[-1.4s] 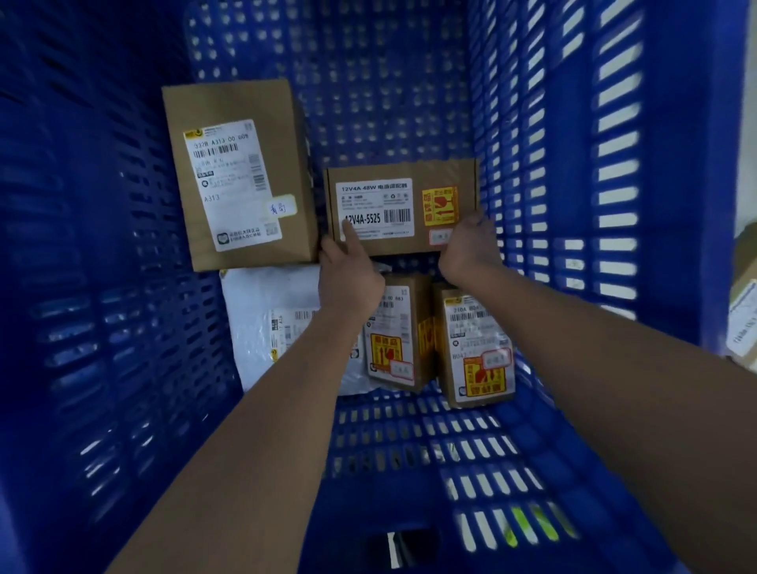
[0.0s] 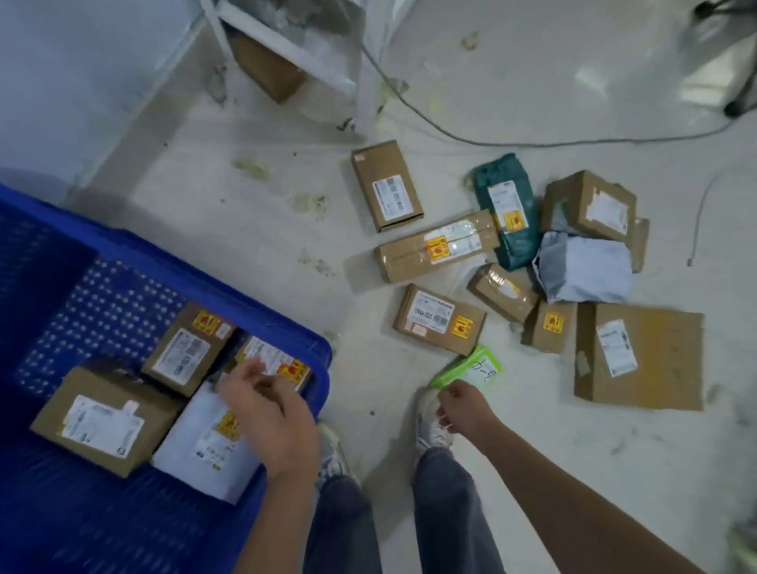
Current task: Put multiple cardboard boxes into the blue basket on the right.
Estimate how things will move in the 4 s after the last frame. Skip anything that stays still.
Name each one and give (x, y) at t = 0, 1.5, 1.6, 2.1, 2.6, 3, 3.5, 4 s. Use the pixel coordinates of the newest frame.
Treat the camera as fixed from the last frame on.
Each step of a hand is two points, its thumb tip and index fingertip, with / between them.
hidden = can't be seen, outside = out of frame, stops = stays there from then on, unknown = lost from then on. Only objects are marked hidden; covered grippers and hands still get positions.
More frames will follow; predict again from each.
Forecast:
flat cardboard adapter box with yellow sticker: (440, 320) (446, 320) (449, 317) (477, 319) (361, 294) (159, 374) (118, 378) (156, 342)
left hand: (271, 372)/(255, 354) (415, 324)/(404, 320) (415, 325)/(404, 321) (434, 324)/(411, 322) (301, 315)/(282, 309) (95, 428)/(92, 422) (119, 432)/(108, 421) (152, 371)/(138, 377)
right hand: (441, 395)/(439, 403) (472, 331)/(477, 332) (475, 327)/(484, 327) (508, 334)/(522, 322) (435, 277)/(434, 259) (246, 321)/(246, 304) (162, 354)/(172, 318) (197, 322)/(197, 293)

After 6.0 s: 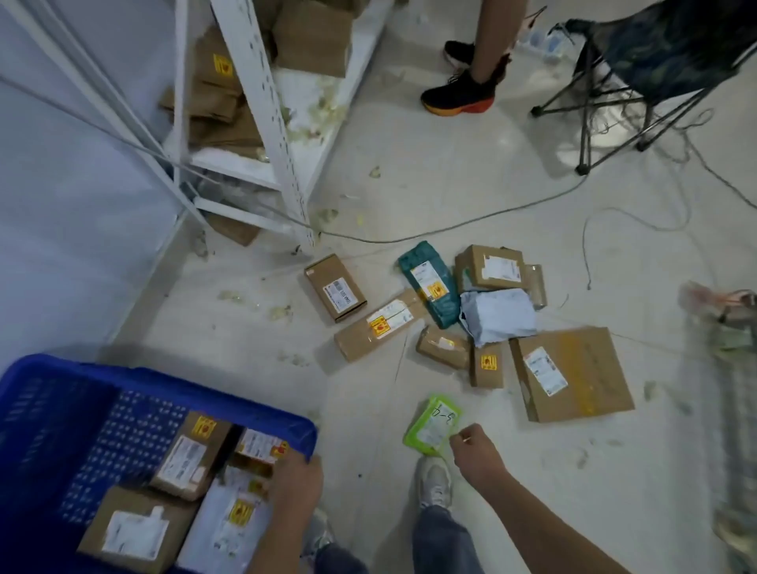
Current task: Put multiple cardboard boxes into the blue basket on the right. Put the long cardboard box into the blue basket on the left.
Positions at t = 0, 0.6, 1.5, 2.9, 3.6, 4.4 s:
flat cardboard adapter box with white label: (335, 286) (335, 286) (335, 286) (329, 296) (233, 405) (165, 466)
left hand: (308, 455)/(302, 462) (343, 380)/(337, 390) (332, 312)/(322, 317) (302, 307)/(289, 302) (187, 438)/(184, 451) (145, 519)/(142, 510)
right hand: (453, 438)/(458, 441) (433, 344)/(435, 351) (356, 291)/(364, 288) (363, 278)/(365, 270) (268, 375)/(266, 364) (190, 435)/(186, 418)

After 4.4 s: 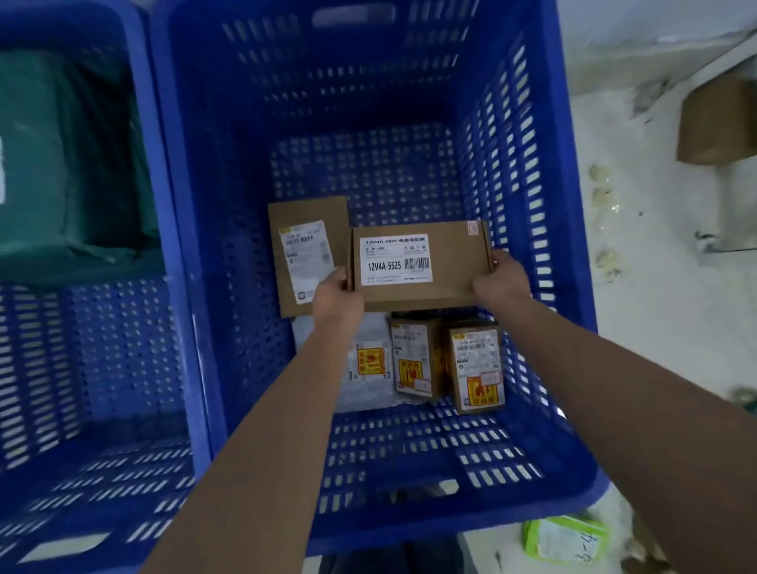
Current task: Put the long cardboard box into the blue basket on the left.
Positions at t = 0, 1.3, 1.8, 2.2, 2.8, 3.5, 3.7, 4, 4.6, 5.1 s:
flat cardboard adapter box with white label: (421, 265) (433, 276) stops
left hand: (359, 285)/(361, 269) (419, 322)/(420, 319) (567, 353)/(557, 348) outside/(729, 497) outside outside outside outside outside outside
right hand: (479, 279)/(485, 252) (503, 345)/(496, 353) (694, 451)/(675, 451) outside outside outside outside outside outside outside

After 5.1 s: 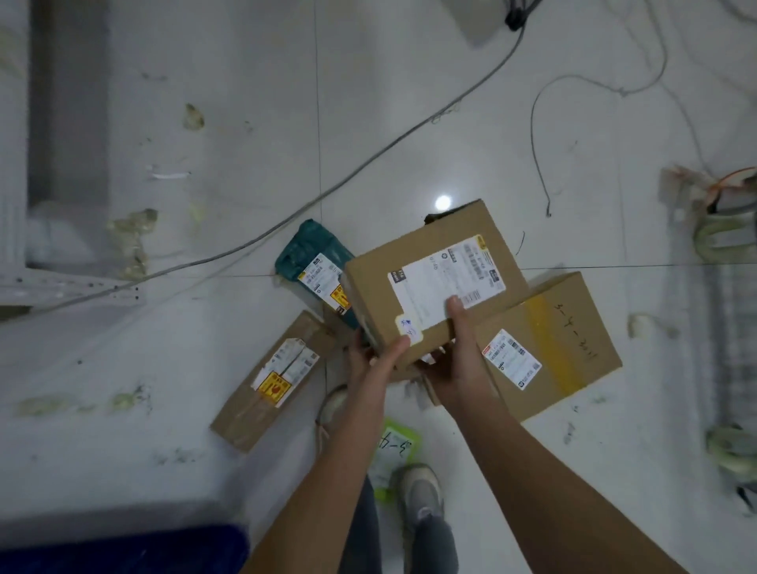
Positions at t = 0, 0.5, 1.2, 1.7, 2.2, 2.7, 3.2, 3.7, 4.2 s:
thick cardboard box with shipping label: (435, 284) (365, 406) outside outside outside outside outside stops
left hand: (413, 342)/(380, 323) (314, 490)/(311, 453) outside outside outside outside outside outside outside
right hand: (442, 304)/(435, 304) (383, 427)/(387, 394) outside outside outside outside outside outside (316, 557)/(314, 562)

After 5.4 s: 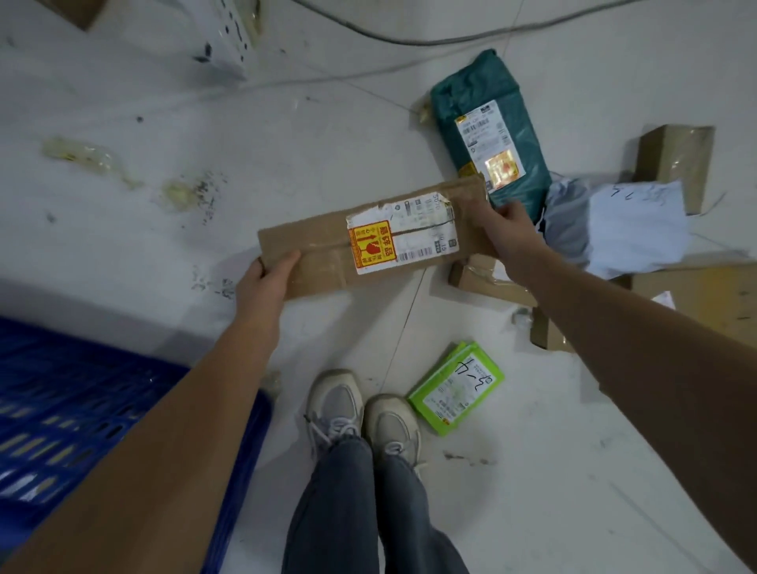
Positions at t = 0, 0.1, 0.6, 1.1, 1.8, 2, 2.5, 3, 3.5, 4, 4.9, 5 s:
long cardboard box: (376, 238) (372, 235) hidden hidden hidden hidden hidden hidden outside outside outside outside
left hand: (295, 246)/(281, 250) (272, 233)/(259, 235) unknown

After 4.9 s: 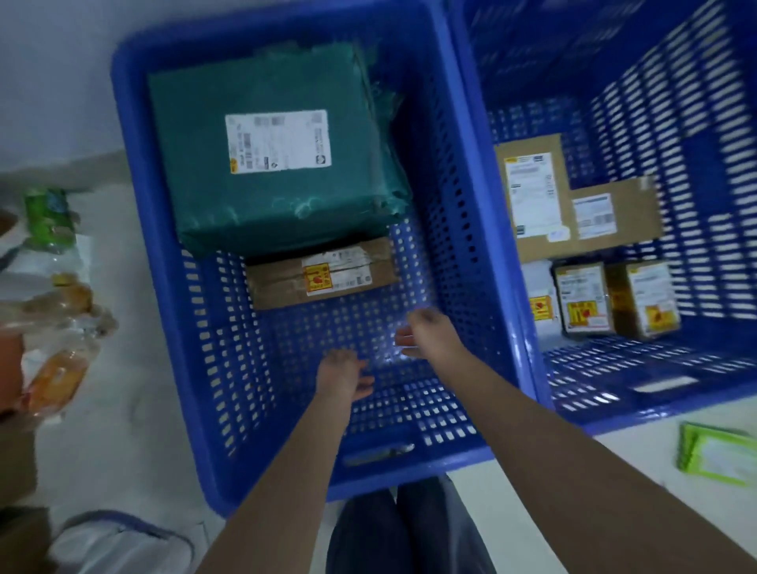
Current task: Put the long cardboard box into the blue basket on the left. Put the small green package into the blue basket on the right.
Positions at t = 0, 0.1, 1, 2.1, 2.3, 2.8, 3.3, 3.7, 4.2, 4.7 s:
small bright green package: (719, 454) (719, 454) (719, 454) (719, 454) (715, 450) (749, 454) outside outside outside (592, 316)
left hand: (351, 354)/(352, 355) (376, 357)/(378, 356) outside outside/(731, 479) (713, 451)/(683, 443) outside/(752, 430) outside outside outside (589, 317)/(585, 307)
right hand: (411, 317)/(405, 318) (433, 324)/(422, 327) outside outside outside outside outside outside outside (632, 319)/(614, 311)

